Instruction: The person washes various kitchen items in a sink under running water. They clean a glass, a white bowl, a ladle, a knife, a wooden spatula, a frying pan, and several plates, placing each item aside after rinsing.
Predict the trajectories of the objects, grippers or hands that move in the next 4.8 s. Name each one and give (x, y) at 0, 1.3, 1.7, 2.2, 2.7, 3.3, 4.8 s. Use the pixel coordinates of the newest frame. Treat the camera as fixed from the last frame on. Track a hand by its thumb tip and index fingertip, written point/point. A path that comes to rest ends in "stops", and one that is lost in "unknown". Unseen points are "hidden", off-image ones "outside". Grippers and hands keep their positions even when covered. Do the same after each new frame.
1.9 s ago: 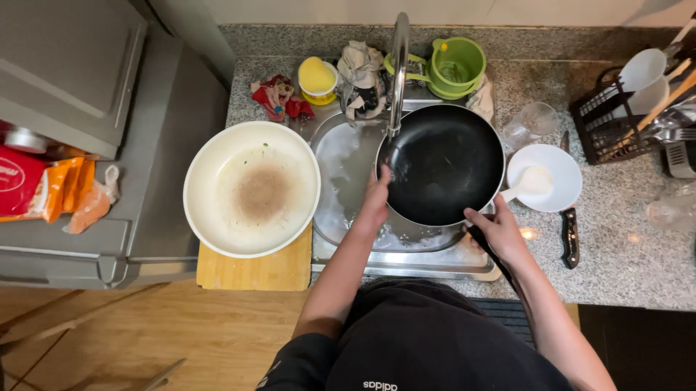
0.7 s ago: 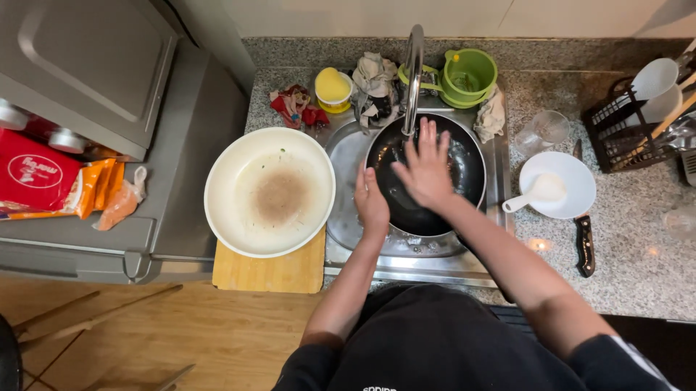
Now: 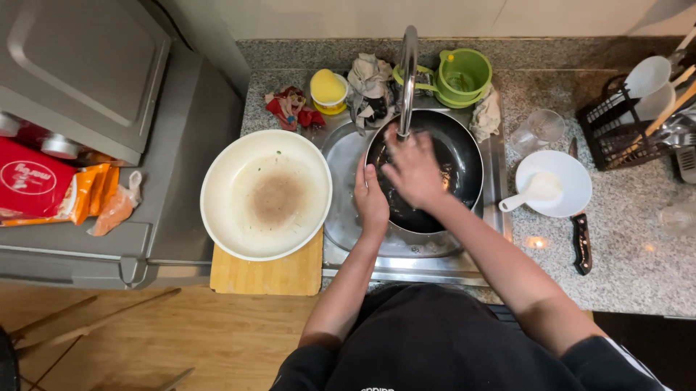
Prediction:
black frying pan with red exterior: (424, 172) (411, 166) (431, 171) (428, 195) (564, 210) outside (647, 247)
black-handled knife: (579, 219) (579, 219) (579, 219) (579, 219) (591, 217) (604, 215) (590, 229)
left hand: (369, 162)/(364, 150) (351, 167)/(352, 169) (381, 178)/(380, 181) (411, 191)/(409, 182) (490, 204)/(485, 185) (604, 260)/(607, 233) (603, 261)/(606, 243)
right hand: (384, 167)/(392, 131) (451, 185)/(452, 141) (473, 197)/(481, 161) (469, 233)/(470, 197) (592, 272)/(615, 250) outside (668, 287)/outside

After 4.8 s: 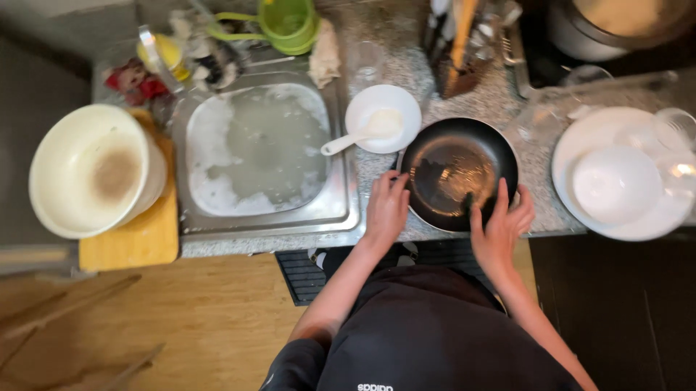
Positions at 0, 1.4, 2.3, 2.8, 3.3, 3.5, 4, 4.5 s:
black frying pan with red exterior: (458, 174) (369, 180) stops
cream pan with brown stain: (92, 171) (80, 175) (167, 142) (165, 134) (191, 146) (183, 143) (168, 133) (183, 149)
black-handled knife: (396, 163) hidden (371, 164) stops
left hand: (408, 193)/(409, 175) (46, 209)/(34, 199) (100, 137)/(120, 129) (108, 130)/(125, 120) (137, 138)/(150, 129) (131, 140)/(142, 130) (114, 130)/(127, 120) (128, 133)/(142, 123)
right hand: (473, 209)/(501, 177) (123, 156)/(118, 129) (200, 147)/(219, 115) (177, 175)/(167, 146) (182, 134)/(196, 104) (196, 127)/(217, 100) (190, 187)/(189, 169) (161, 167)/(169, 147)

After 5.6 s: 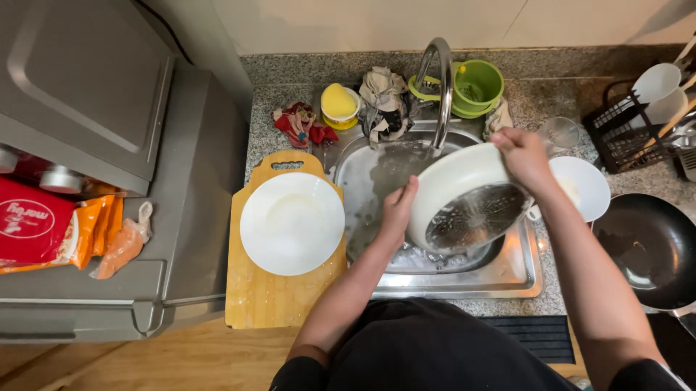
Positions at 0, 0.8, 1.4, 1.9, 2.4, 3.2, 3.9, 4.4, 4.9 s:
cream pan with brown stain: (470, 201) (415, 171) (417, 168) (436, 174) (433, 196) (422, 190) (428, 177) (446, 195) (484, 216)
left hand: (415, 179)/(423, 189) (353, 158)/(365, 170) (349, 158)/(362, 171) (390, 173)/(376, 161) (458, 143)/(455, 140) (358, 165)/(367, 182) (359, 164)/(372, 180) (370, 186)/(388, 187) (413, 184)/(426, 193)
right hand: (490, 137)/(486, 142) (420, 165)/(429, 146) (460, 185)/(471, 161) (515, 169)/(491, 176) (503, 176)/(485, 194) (440, 153)/(461, 138) (405, 189)/(407, 159) (499, 156)/(503, 154) (513, 216)/(535, 184)

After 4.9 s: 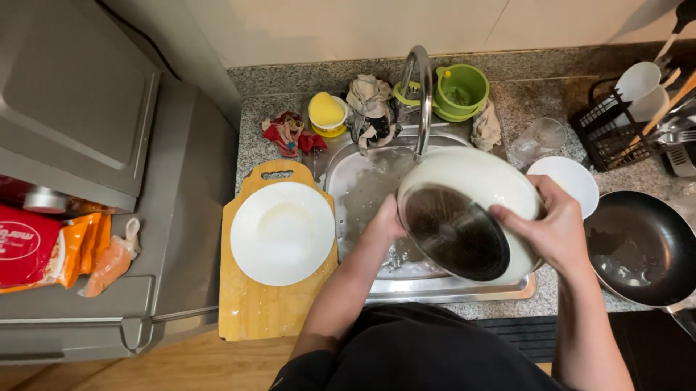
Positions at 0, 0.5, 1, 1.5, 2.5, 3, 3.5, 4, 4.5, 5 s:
cream pan with brown stain: (471, 215) (434, 193) (423, 186) (422, 185) (395, 180) (422, 194) (419, 197) (443, 194) (478, 215) (435, 192)
left hand: (401, 186)/(415, 194) (372, 167)/(376, 171) (359, 173)/(353, 157) (359, 178)/(356, 162) (336, 180)/(330, 164) (358, 188)/(355, 173) (360, 186)/(354, 171) (367, 186)/(382, 188) (436, 211)/(439, 202) (355, 182)/(376, 189)
right hand: (496, 213)/(517, 181) (413, 254)/(419, 249) (398, 164)/(418, 149) (401, 165)/(415, 135) (412, 212)/(428, 182) (380, 222)/(370, 196) (378, 230)/(367, 206) (499, 201)/(504, 173) (483, 208)/(519, 156) (492, 195)/(506, 170)

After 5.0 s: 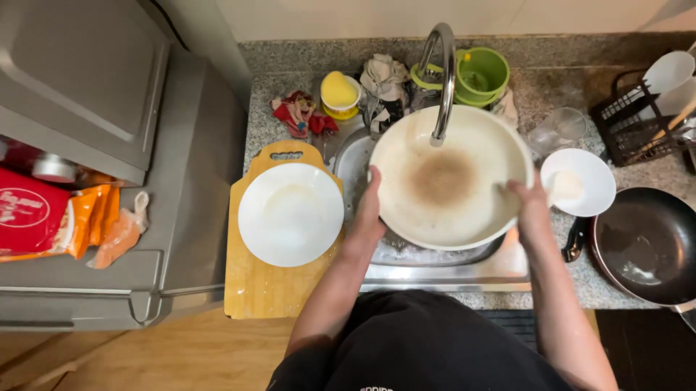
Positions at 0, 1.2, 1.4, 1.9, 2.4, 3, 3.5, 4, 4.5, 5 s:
cream pan with brown stain: (451, 177) (460, 192) (476, 199) (440, 205) (626, 228) (617, 236) (617, 236) (637, 242) stops
left hand: (370, 163)/(389, 171) (396, 191)/(414, 197) (430, 206)/(425, 202) (474, 213)/(451, 204) (603, 239)/(594, 198) (618, 225)/(614, 197) (619, 224)/(614, 197) (627, 227)/(610, 200) (445, 214)/(431, 198) (265, 234)/(241, 226)
right hand: (511, 182)/(527, 158) (536, 190)/(545, 161) (550, 208)/(571, 167) (598, 256)/(595, 225) outside outside outside outside (480, 213)/(478, 201) (331, 207)/(335, 184)

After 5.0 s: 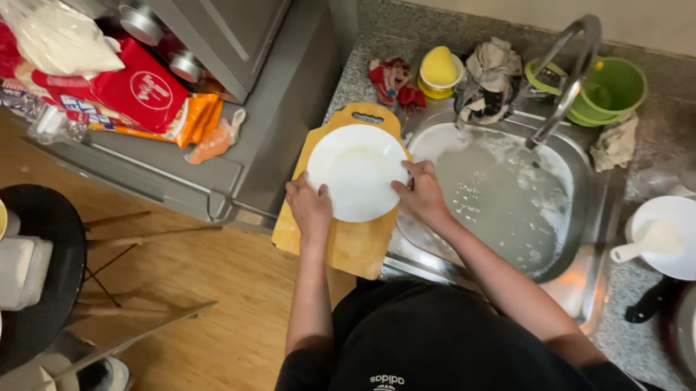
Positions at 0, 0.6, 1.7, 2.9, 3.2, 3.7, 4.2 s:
white plate: (357, 173) (359, 170) (540, 185) (512, 157) (491, 154) (487, 188) (508, 195)
left hand: (326, 188)/(308, 174) (320, 166)/(313, 164) (494, 151)/(473, 161) (460, 135)/(464, 134) (441, 130)/(441, 131) (546, 176)/(558, 166) (561, 169)/(566, 163)
right hand: (395, 184)/(406, 163) (408, 174)/(415, 170) (603, 179)/(602, 172) (478, 159)/(479, 134) (542, 160)/(572, 140) (538, 187)/(535, 179) (552, 195)/(549, 189)

